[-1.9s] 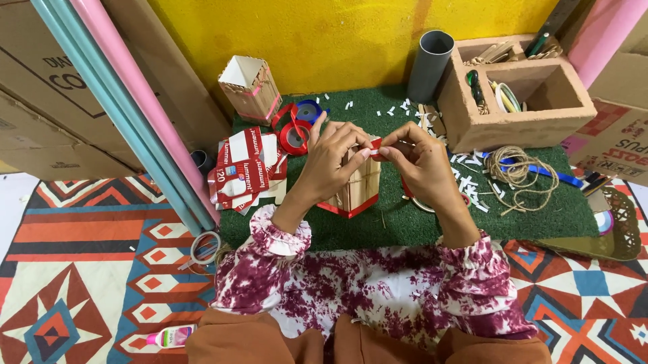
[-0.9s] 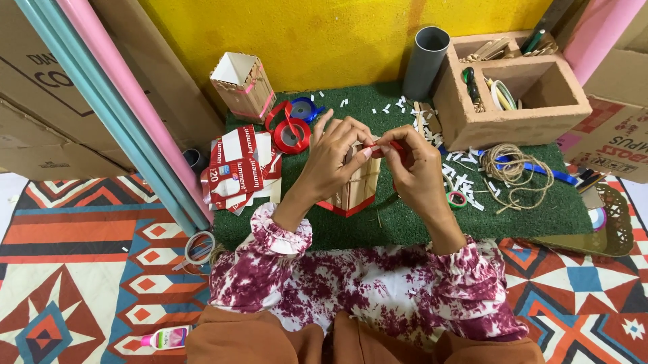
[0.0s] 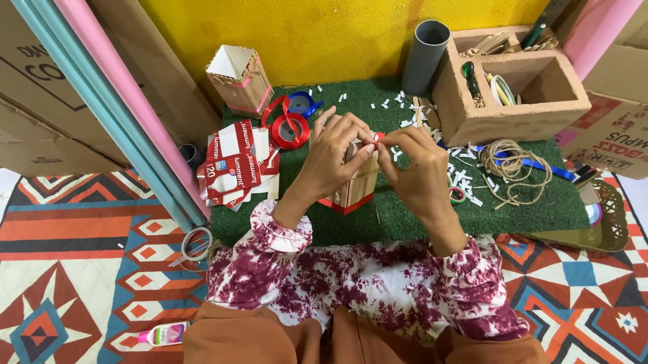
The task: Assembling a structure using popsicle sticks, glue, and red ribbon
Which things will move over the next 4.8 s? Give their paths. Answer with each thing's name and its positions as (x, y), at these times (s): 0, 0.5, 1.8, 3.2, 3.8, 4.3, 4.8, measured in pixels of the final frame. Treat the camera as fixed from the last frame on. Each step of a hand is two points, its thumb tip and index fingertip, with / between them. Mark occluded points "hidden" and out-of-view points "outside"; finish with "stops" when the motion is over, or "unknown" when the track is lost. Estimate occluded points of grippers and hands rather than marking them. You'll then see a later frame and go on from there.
red ribbon strip: (378, 139) (377, 140) (394, 149) (352, 160) (344, 165) stops
left hand: (374, 148)/(369, 147) (375, 148)/(369, 148) (373, 148)/(370, 147) (340, 158)/(335, 159) (335, 166)/(331, 162) (332, 166)/(341, 160) (333, 164)/(336, 159)
right hand: (382, 141)/(380, 145) (383, 143)/(381, 146) (441, 129)/(440, 131) (367, 154)/(362, 149) (357, 163)/(357, 156) (356, 164)/(354, 157) (352, 168)/(348, 165)

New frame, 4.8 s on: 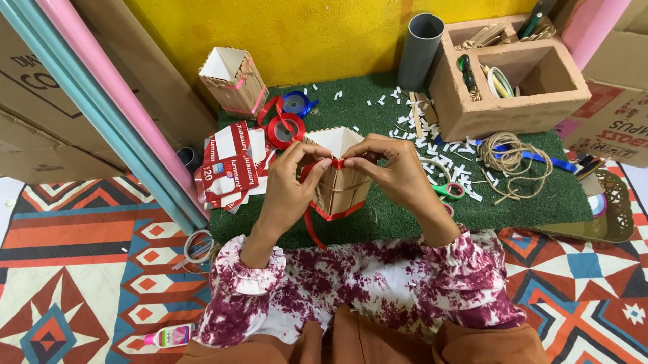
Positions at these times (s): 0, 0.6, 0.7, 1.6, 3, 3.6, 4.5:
popsicle stick box with red trim: (337, 177) (339, 177) (340, 177) (347, 177) (352, 175) (352, 172) (345, 172)
red ribbon strip: (336, 163) (339, 161) (339, 160) (350, 158) (343, 152) (345, 150) (330, 155)
left hand: (327, 160)/(330, 154) (335, 160)/(333, 159) (330, 156)/(330, 156) (343, 152)/(343, 149) (330, 145)/(326, 144) (325, 140)/(333, 138) (305, 144)/(314, 144)
right hand: (347, 163)/(343, 160) (347, 167)/(347, 159) (354, 165)/(352, 159) (365, 163)/(363, 159) (373, 160)/(371, 156) (397, 146)/(381, 135) (380, 147)/(386, 130)

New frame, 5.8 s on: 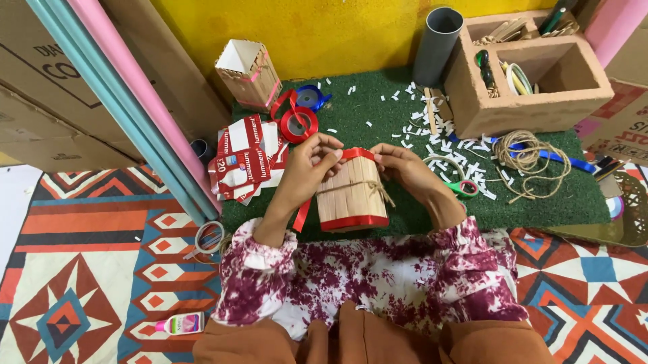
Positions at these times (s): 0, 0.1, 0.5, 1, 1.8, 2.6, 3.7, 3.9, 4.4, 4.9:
popsicle stick box with red trim: (351, 192) (354, 190) (360, 187) (362, 188) (355, 185) (313, 183) stops
red ribbon strip: (349, 154) (353, 149) (359, 146) (334, 168) (393, 147) (366, 162) (382, 159) stops
green-handled scissors: (458, 187) (458, 187) (458, 187) (458, 187) (458, 187) (458, 187) (452, 194) (475, 187) (503, 179) (489, 175)
left hand: (340, 154)/(342, 147) (343, 150)/(345, 142) (355, 144)/(359, 137) (343, 142)/(345, 131) (331, 149)/(327, 170) (338, 147)/(322, 155) (405, 236)/(404, 232) (426, 212)/(427, 203) (422, 191)/(422, 193) (407, 183)/(409, 188)
right hand: (375, 158)/(370, 161) (377, 158)/(370, 159) (369, 149)/(364, 135) (371, 152)/(365, 146) (386, 140)/(382, 138) (398, 160)/(393, 166) (464, 211)/(455, 186) (467, 200)/(466, 175) (462, 189)/(477, 176) (451, 177)/(460, 172)

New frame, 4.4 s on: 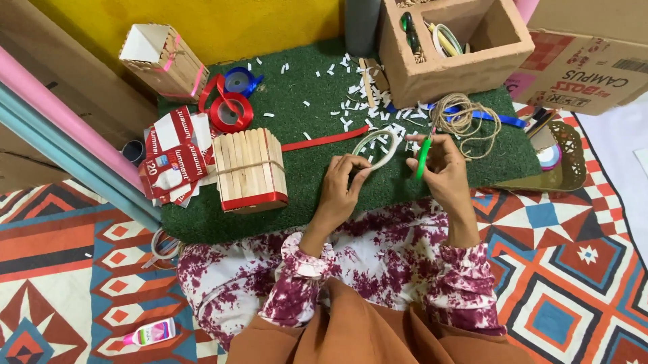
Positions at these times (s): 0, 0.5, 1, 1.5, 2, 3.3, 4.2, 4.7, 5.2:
green-handled scissors: (424, 150) (412, 148) (413, 157) (395, 171) (406, 164) (387, 175) (392, 168) stops
thin white tape roll: (375, 150) (372, 157) (366, 159) (360, 165) (355, 164) (357, 162) (362, 156) (365, 156) (371, 157)
left hand: (366, 169)/(368, 171) (350, 162)/(354, 168) (354, 163)/(352, 173) (356, 162)/(342, 172) (343, 158)/(336, 170) (354, 164)/(353, 162) (370, 170)/(363, 166) (363, 172)/(365, 170) (348, 169)/(362, 161)
right hand: (407, 160)/(420, 146) (394, 150)/(404, 144) (390, 159)/(404, 151) (374, 176)/(390, 164) (387, 167)/(401, 159) (369, 180)/(381, 164) (372, 171)/(390, 157) (375, 174)/(389, 161) (377, 171)/(394, 162)

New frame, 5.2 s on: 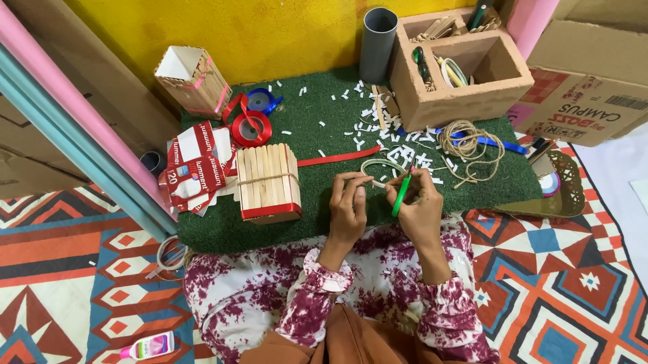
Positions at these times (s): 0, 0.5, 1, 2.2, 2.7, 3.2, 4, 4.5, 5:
popsicle stick box with red trim: (269, 183) (269, 183) (269, 183) (269, 183) (269, 183) (269, 183) (276, 182) (304, 160) (309, 163)
red ribbon strip: (339, 157) (339, 157) (339, 157) (339, 157) (339, 157) (339, 155) (306, 157) (332, 130) (333, 132)
green-handled scissors: (403, 187) (411, 188) (404, 188) (385, 173) (389, 175) (395, 178) stops
left hand: (359, 184)/(372, 178) (360, 172)/(360, 176) (360, 168)/(359, 171) (358, 167)/(357, 170) (369, 173)/(369, 175) (325, 156)/(326, 146) (290, 157)/(278, 149) (295, 143)/(292, 134) (310, 140)/(321, 121)
right hand: (386, 188)/(402, 179) (397, 189)/(412, 181) (430, 204)/(420, 178) (419, 162)/(404, 147) (378, 169)/(376, 168) (361, 156)/(361, 149) (308, 164)/(314, 129) (331, 132)/(350, 89) (336, 134)/(354, 89)

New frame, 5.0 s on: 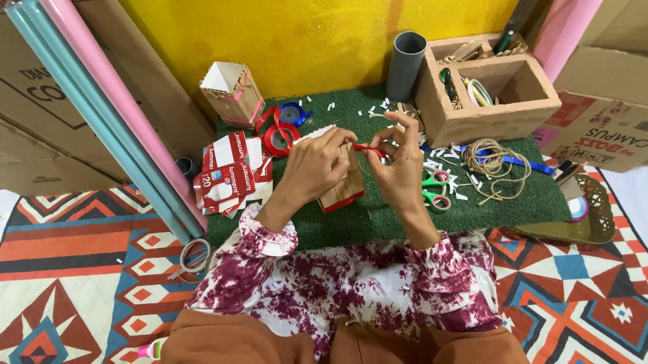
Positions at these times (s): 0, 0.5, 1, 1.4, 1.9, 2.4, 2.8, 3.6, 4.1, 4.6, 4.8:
red ribbon strip: (367, 148) (373, 148) (373, 146) (375, 144) (363, 140) (359, 143) (361, 140) (361, 139) (361, 140) (371, 138) (379, 136)
right hand: (366, 150)/(388, 110) (370, 151)/(400, 110) (373, 150)/(403, 112) (374, 148)/(403, 110) (366, 146)/(365, 143) (365, 141)/(367, 142) (364, 141)/(366, 143) (362, 141)/(368, 142) (361, 143)/(369, 135) (360, 144)/(387, 118) (367, 138)/(394, 116)

